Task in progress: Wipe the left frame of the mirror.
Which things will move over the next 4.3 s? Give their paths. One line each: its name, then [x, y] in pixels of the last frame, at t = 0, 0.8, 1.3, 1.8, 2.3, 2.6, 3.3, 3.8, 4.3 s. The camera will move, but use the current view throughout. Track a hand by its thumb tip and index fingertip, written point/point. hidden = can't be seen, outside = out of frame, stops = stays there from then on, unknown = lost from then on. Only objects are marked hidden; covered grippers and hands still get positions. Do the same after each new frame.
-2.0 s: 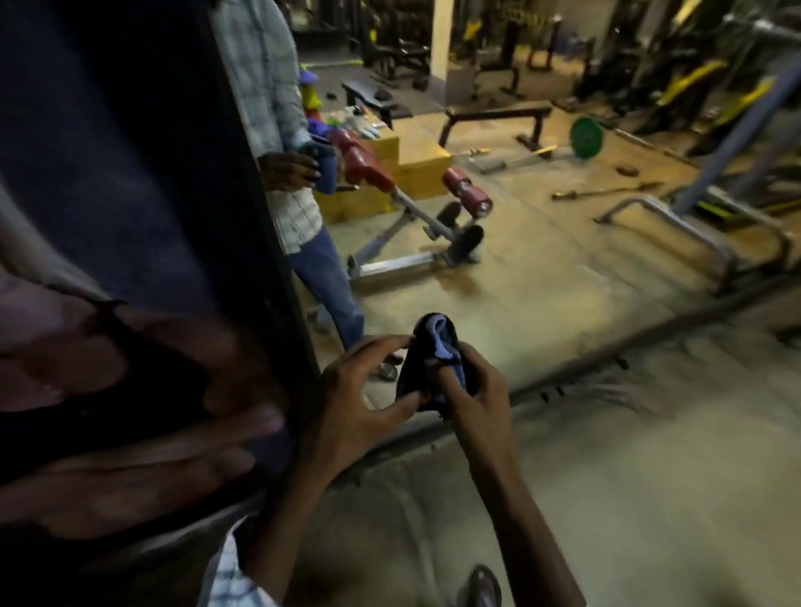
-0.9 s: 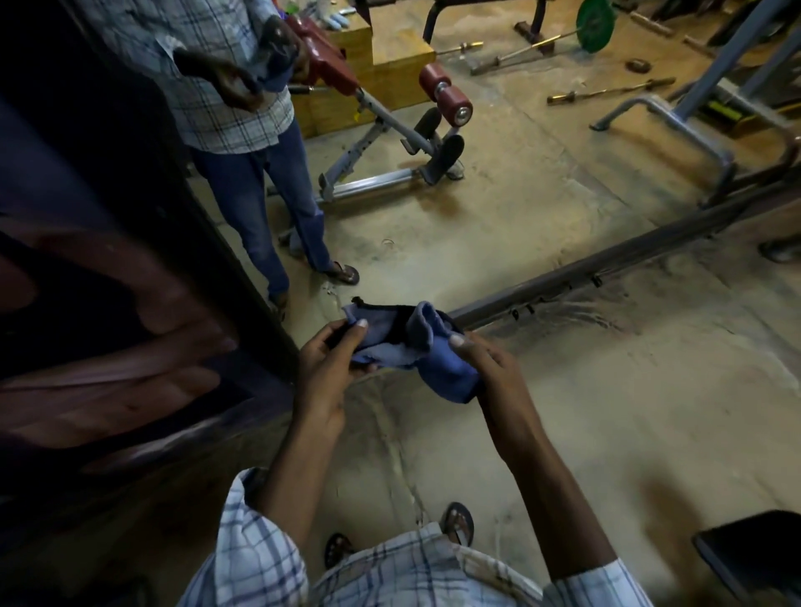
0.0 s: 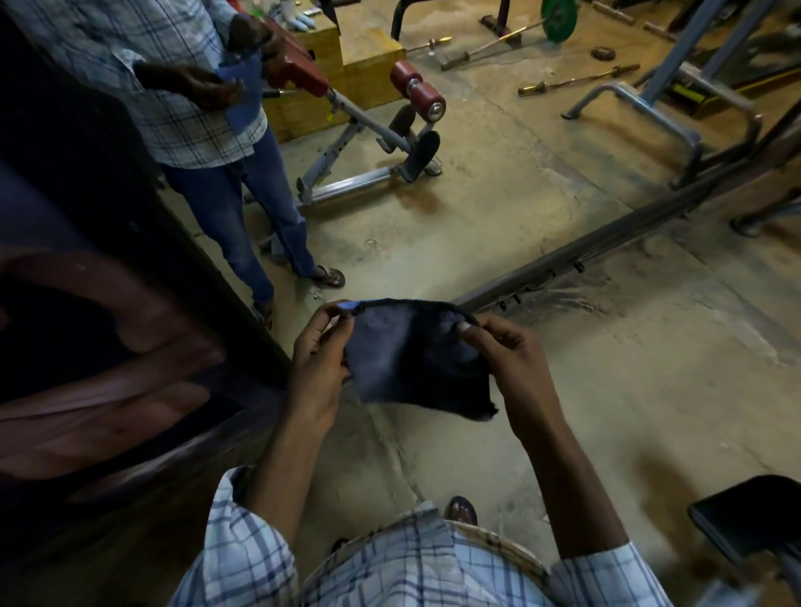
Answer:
blue-grey cleaning cloth: [417, 357] [403, 360] [405, 350] [403, 354] [397, 337] [398, 326] [387, 290] [216, 143] outside
left hand: [349, 317]/[358, 306] [362, 333]/[360, 325] [368, 348]/[358, 341] [377, 347]/[358, 339] [395, 340]/[382, 325] [400, 356]/[391, 310] [373, 333]/[368, 283] [159, 181]/[115, 115] unknown
right hand: [462, 326]/[451, 334] [436, 362]/[432, 328] [447, 347]/[447, 332] [438, 324]/[455, 335] [400, 319]/[410, 327] [395, 325]/[402, 317] [384, 298]/[389, 277] [225, 152]/[229, 122] unknown

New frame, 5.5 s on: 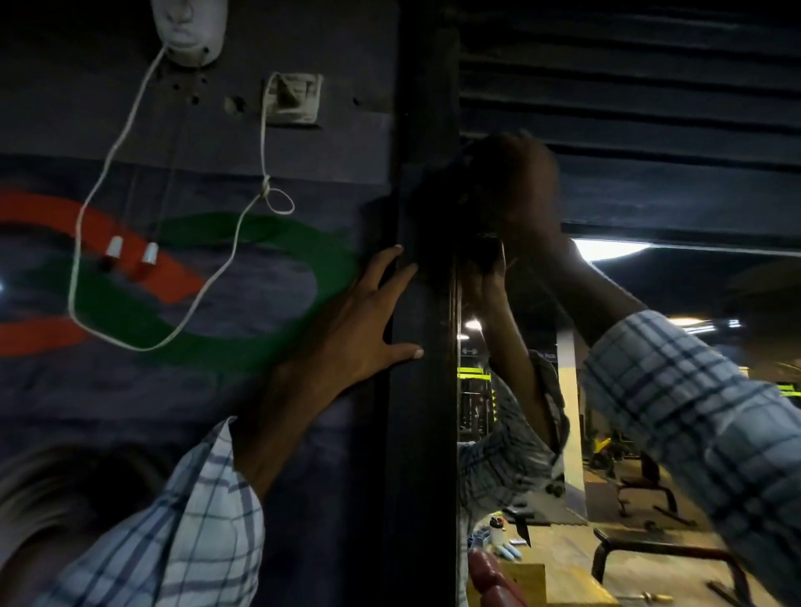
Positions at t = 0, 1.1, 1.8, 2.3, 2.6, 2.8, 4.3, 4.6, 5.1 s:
blue-grey cleaning cloth: [461, 188] [397, 246] [398, 344] [392, 411] [422, 412] [429, 425] outside outside outside
left hand: [423, 351]/[414, 257] [432, 432]/[425, 327] [419, 551]/[402, 426] [409, 592]/[393, 468] outside/[402, 509] outside/[407, 550] outside outside outside
right hand: [461, 170]/[469, 161] [385, 260]/[387, 244] [404, 361]/[386, 336] [394, 428]/[384, 401] [416, 429]/[415, 401] [433, 432]/[429, 397] outside outside outside

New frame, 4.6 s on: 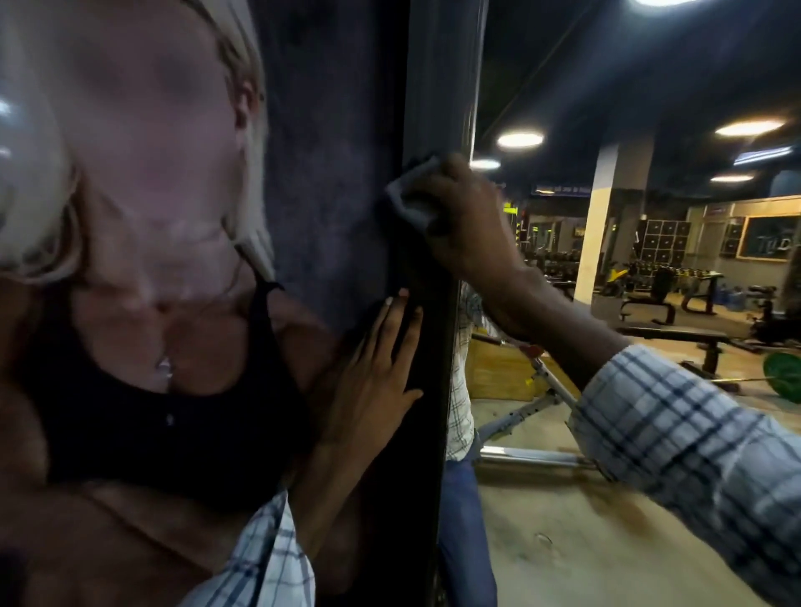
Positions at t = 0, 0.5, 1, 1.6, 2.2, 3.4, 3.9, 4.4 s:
blue-grey cleaning cloth: [416, 196] [401, 367] [399, 440] [408, 534] outside outside outside outside
left hand: [422, 397]/[410, 305] [416, 508]/[409, 430] [408, 564]/[399, 490] outside/[383, 605] outside outside outside outside
right hand: [406, 204]/[402, 189] [400, 381]/[388, 360] [389, 452]/[386, 432] [410, 550]/[402, 528] outside outside outside outside

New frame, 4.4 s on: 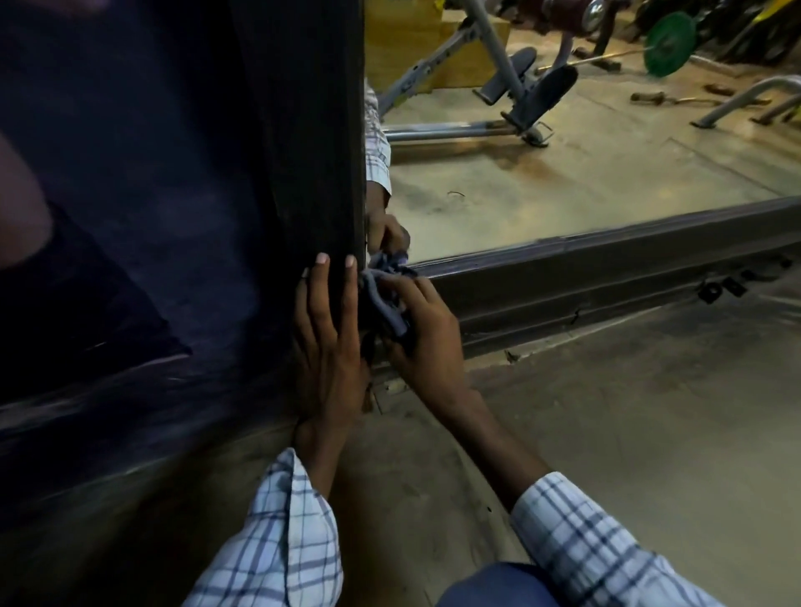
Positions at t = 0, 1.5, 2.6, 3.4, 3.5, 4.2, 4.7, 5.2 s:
blue-grey cleaning cloth: [386, 303] [496, 297] [635, 244] [695, 245] [682, 245] [720, 230] [775, 222] outside
left hand: [360, 320]/[341, 263] [426, 319]/[433, 265] [552, 285]/[572, 242] [570, 274]/[602, 234] [576, 276]/[610, 234] [657, 263]/[687, 228] [677, 264]/[724, 222] [701, 264]/[732, 220]
right hand: [387, 327]/[379, 276] [493, 312]/[500, 277] [633, 258]/[644, 226] [679, 249]/[700, 233] [670, 253]/[684, 231] [713, 241]/[727, 214] [766, 229]/[780, 210] [798, 209]/outside

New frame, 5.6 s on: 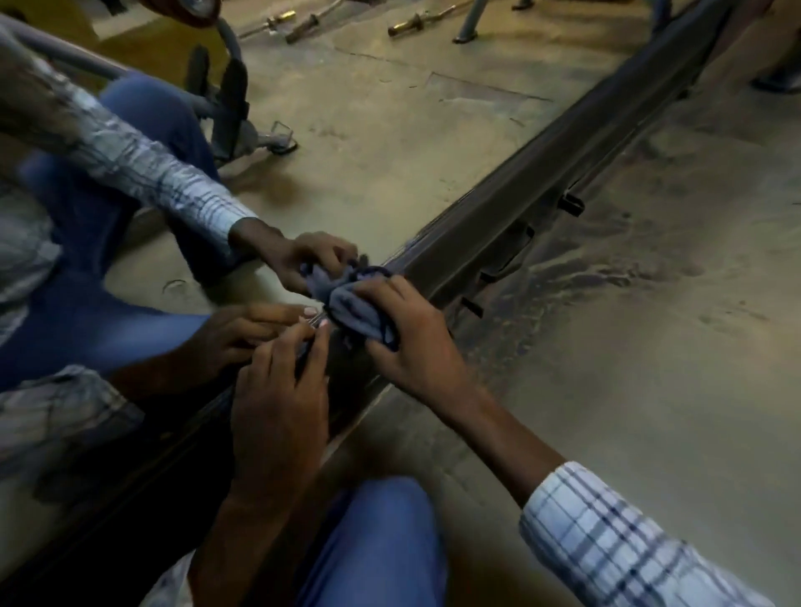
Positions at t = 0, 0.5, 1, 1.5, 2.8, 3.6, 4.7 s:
blue-grey cleaning cloth: [362, 310] [441, 243] [478, 233] [532, 175] [592, 116] [649, 66] [671, 56]
left hand: [310, 376]/[311, 327] [339, 352]/[346, 296] [365, 359]/[355, 292] [451, 284]/[442, 227] [554, 172]/[548, 132] [607, 132]/[602, 90] [656, 90]/[649, 51]
right hand: [369, 333]/[352, 289] [451, 260]/[440, 222] [490, 249]/[470, 219] [524, 193]/[527, 165] [590, 131]/[594, 98] [649, 81]/[647, 55] [674, 71]/[669, 41]

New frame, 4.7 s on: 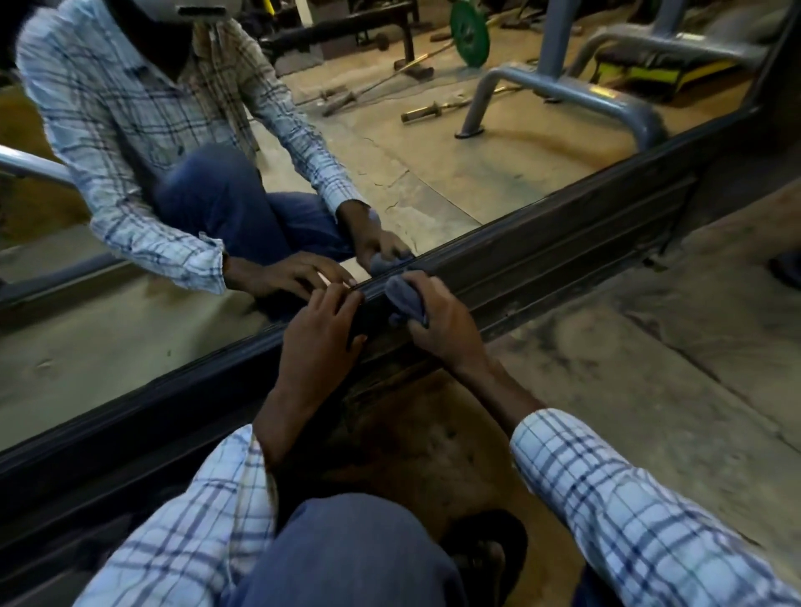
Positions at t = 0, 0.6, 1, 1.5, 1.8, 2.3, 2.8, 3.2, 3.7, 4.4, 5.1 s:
blue-grey cleaning cloth: [404, 299] [469, 263] [506, 244] [533, 225] [582, 201] [567, 220] [647, 173] [682, 153] [742, 128] [777, 118] [780, 109]
left hand: [361, 346]/[353, 297] [420, 319]/[409, 269] [434, 299]/[428, 255] [469, 266]/[474, 239] [492, 258]/[494, 227] [515, 251]/[519, 208] [573, 237]/[572, 185] [625, 210]/[630, 166] [669, 181]/[677, 140] [702, 161]/[714, 122] [718, 164]/[722, 117]
right hand: [408, 319]/[403, 281] [467, 275]/[467, 242] [498, 255]/[505, 224] [532, 233]/[527, 208] [574, 209]/[581, 185] [579, 241]/[567, 206] [648, 185]/[646, 161] [678, 165]/[677, 141] [728, 140]/[738, 115] [768, 130]/[780, 111] [774, 118]/[781, 102]

